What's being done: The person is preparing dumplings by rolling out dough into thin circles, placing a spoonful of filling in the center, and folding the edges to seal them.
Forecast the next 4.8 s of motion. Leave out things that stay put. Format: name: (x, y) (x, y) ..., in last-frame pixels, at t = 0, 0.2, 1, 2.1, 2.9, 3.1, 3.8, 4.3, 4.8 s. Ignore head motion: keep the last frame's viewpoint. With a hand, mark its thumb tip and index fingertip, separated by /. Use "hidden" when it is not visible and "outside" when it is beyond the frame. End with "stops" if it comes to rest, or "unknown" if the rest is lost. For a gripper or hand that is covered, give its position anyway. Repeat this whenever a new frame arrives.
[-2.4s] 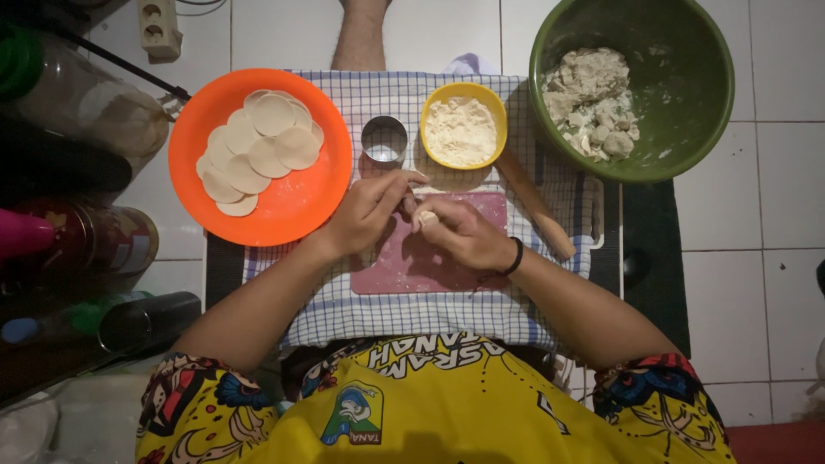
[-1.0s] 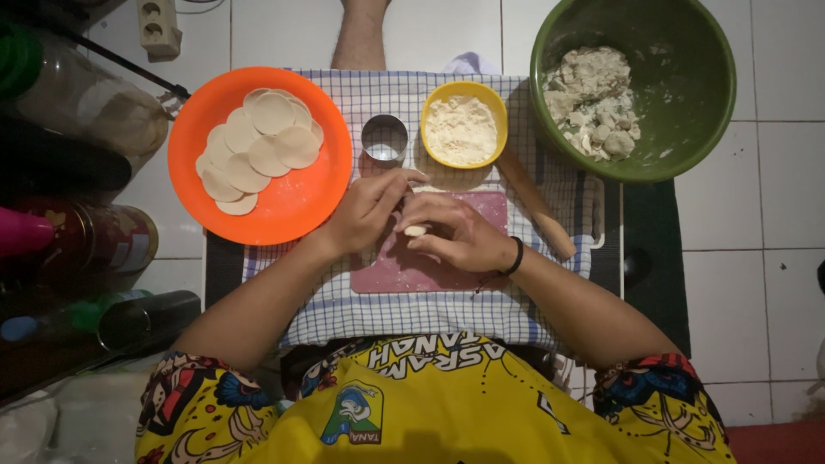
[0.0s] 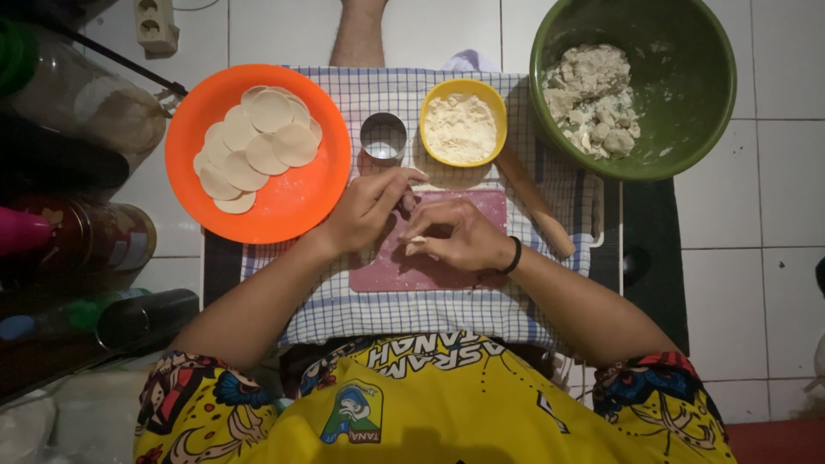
small dough ball: (418, 240) (419, 243) (416, 229) (414, 218) (416, 229) (416, 227) (416, 201) (427, 209) (417, 212)
right hand: (407, 252)/(407, 242) (406, 254)/(411, 250) (408, 248)/(401, 228) (417, 231)/(403, 216) (414, 228)/(398, 225) (416, 222)/(406, 228) (414, 217)/(399, 189) (422, 212)/(411, 211) (412, 237)/(401, 204)

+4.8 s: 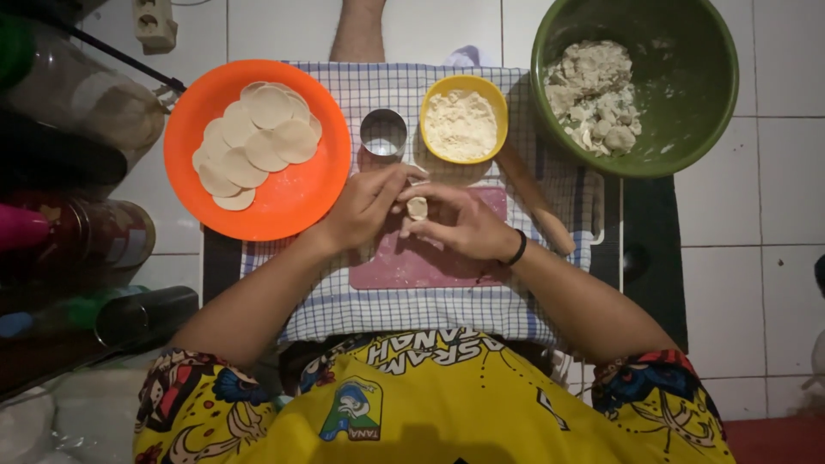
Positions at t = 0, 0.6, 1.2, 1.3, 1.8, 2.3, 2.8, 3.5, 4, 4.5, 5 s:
small dough ball: (418, 208) (425, 220) (425, 208) (422, 207) (425, 197) (415, 216) (408, 232) (411, 233) (409, 228) (407, 237) (408, 226)
right hand: (412, 232)/(401, 199) (420, 215)/(414, 232) (418, 217)/(404, 209) (423, 209)/(402, 213) (439, 175)/(407, 177) (414, 233)/(406, 215) (409, 245)/(402, 225) (407, 241)/(411, 234) (402, 247)/(398, 223) (403, 241)/(401, 235) (405, 233)/(397, 228)

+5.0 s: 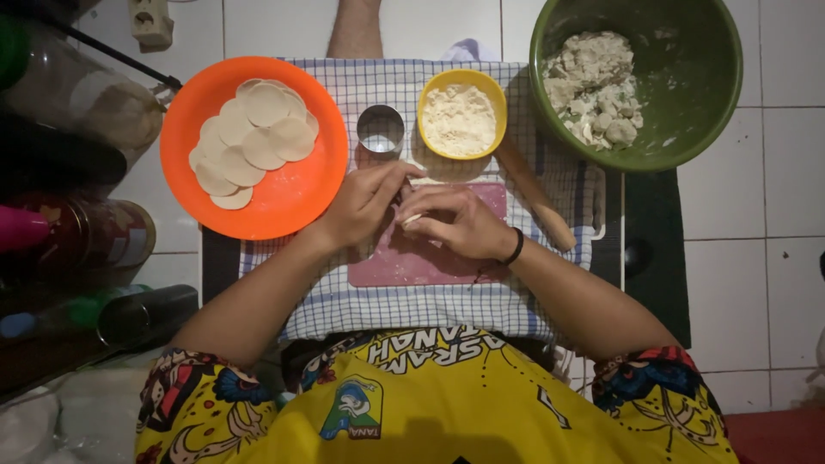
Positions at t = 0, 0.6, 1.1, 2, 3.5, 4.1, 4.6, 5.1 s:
small dough ball: (411, 222) (419, 211) (451, 203) (511, 187) stops
left hand: (397, 169)/(425, 175) (407, 173)/(432, 179) (463, 210)/(461, 220) (611, 17)/(621, 11) (598, 43)/(590, 41) (582, 64)/(577, 48) (598, 66)/(598, 47) (591, 78)/(579, 64)
right hand: (407, 228)/(400, 223) (414, 224)/(407, 209) (519, 210)/(508, 194) (638, 77)/(634, 53) (614, 79)/(609, 70) (630, 103)/(634, 92) (629, 115)/(618, 105) (614, 112)/(605, 80)

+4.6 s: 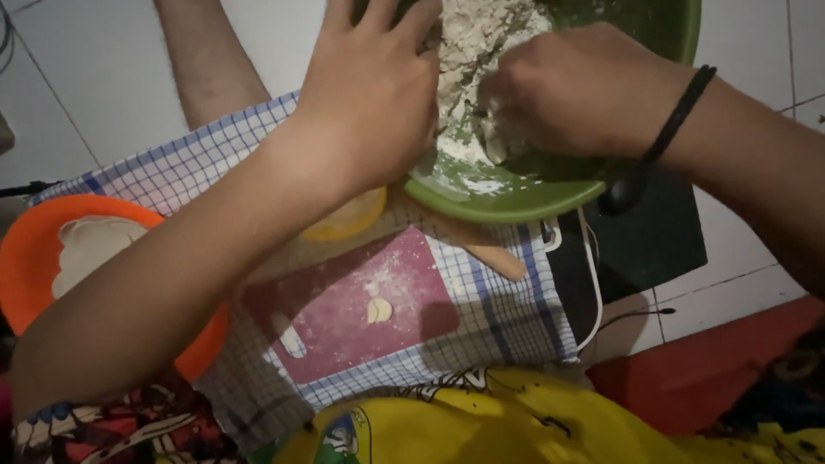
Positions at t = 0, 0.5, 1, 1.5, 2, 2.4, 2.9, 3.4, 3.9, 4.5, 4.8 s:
pinch of crumbly dough: hidden hidden hidden hidden hidden hidden hidden hidden (467, 111) (467, 85) (469, 80)
left hand: (429, 89)/(419, 59) (432, 103)/(410, 86) (440, 115)/(411, 98) (437, 121)/(420, 101) (444, 115)/(424, 99) (444, 111)/(423, 99) (432, 118)/(425, 107) (430, 114)/(425, 101) (435, 118)/(423, 101) (446, 103)/(427, 84) (450, 98)/(425, 92)
right hand: (512, 117)/(495, 103) (494, 114)/(466, 72) (492, 121)/(488, 110) (501, 135)/(483, 139) (525, 170)/(476, 180) (525, 185)/(477, 187) (498, 154)/(506, 141) (520, 115)/(495, 98) (494, 116)/(475, 91) (486, 97)/(468, 72) (482, 94)/(464, 61)

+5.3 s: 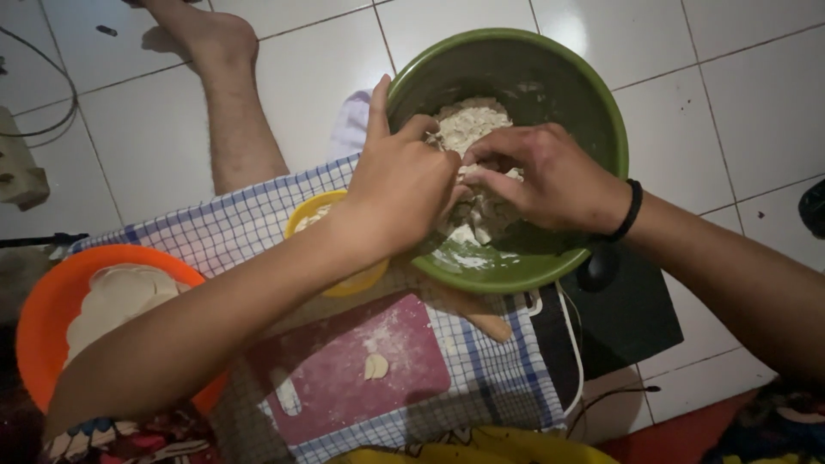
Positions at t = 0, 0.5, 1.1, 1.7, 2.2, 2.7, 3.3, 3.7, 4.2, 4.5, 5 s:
small dough ball: (375, 367) (375, 367) (375, 367) (375, 367) (377, 374) (379, 381) (370, 372) (375, 298) (376, 246) hidden hidden
pinch of crumbly dough: (470, 173) (473, 171) (481, 157) (469, 345) hidden hidden hidden hidden hidden hidden hidden
left hand: (456, 186)/(439, 174) (456, 181)/(442, 174) (432, 188)/(437, 171) (379, 400)/(381, 396) (350, 415)/(356, 393) (363, 421)/(363, 391) (364, 405)/(354, 381) (367, 391)/(338, 350) (345, 407)/(345, 377) (345, 405)/(351, 383) (344, 407)/(352, 388)
right hand: (477, 181)/(468, 165) (482, 179)/(469, 163) (486, 173)/(474, 151) (480, 350)/(462, 325) (391, 408)/(374, 407) (377, 407)/(376, 390) (360, 403)/(365, 377) (380, 319)/(365, 311) (357, 273)/(361, 268) (360, 278)/(351, 265) (355, 280)/(360, 276)

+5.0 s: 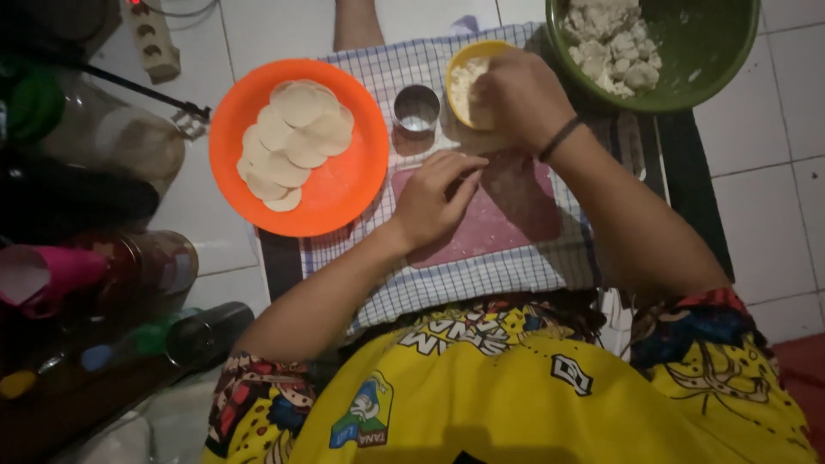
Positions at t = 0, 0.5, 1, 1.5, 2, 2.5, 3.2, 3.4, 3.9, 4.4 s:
small dough ball: hidden hidden (510, 105) (493, 182) (481, 163) (494, 178) (493, 176) (501, 180) (503, 194) (502, 161)
left hand: (475, 181)/(484, 165) (476, 182)/(485, 168) (471, 170)/(480, 154) (469, 164)/(478, 150) (467, 157)/(475, 140) (466, 159)/(474, 142) (466, 160)/(474, 141) (469, 165)/(478, 148) (473, 167)/(481, 151) (457, 152)/(469, 135)
right hand: (482, 101)/(486, 98) (485, 94)/(483, 85) (533, 102)/(509, 82) (484, 179)/(469, 176) (504, 164)/(480, 141) (487, 181)/(481, 177) (498, 171)/(492, 136) (504, 167)/(491, 142) (541, 146)/(533, 201) (515, 155)/(495, 143)

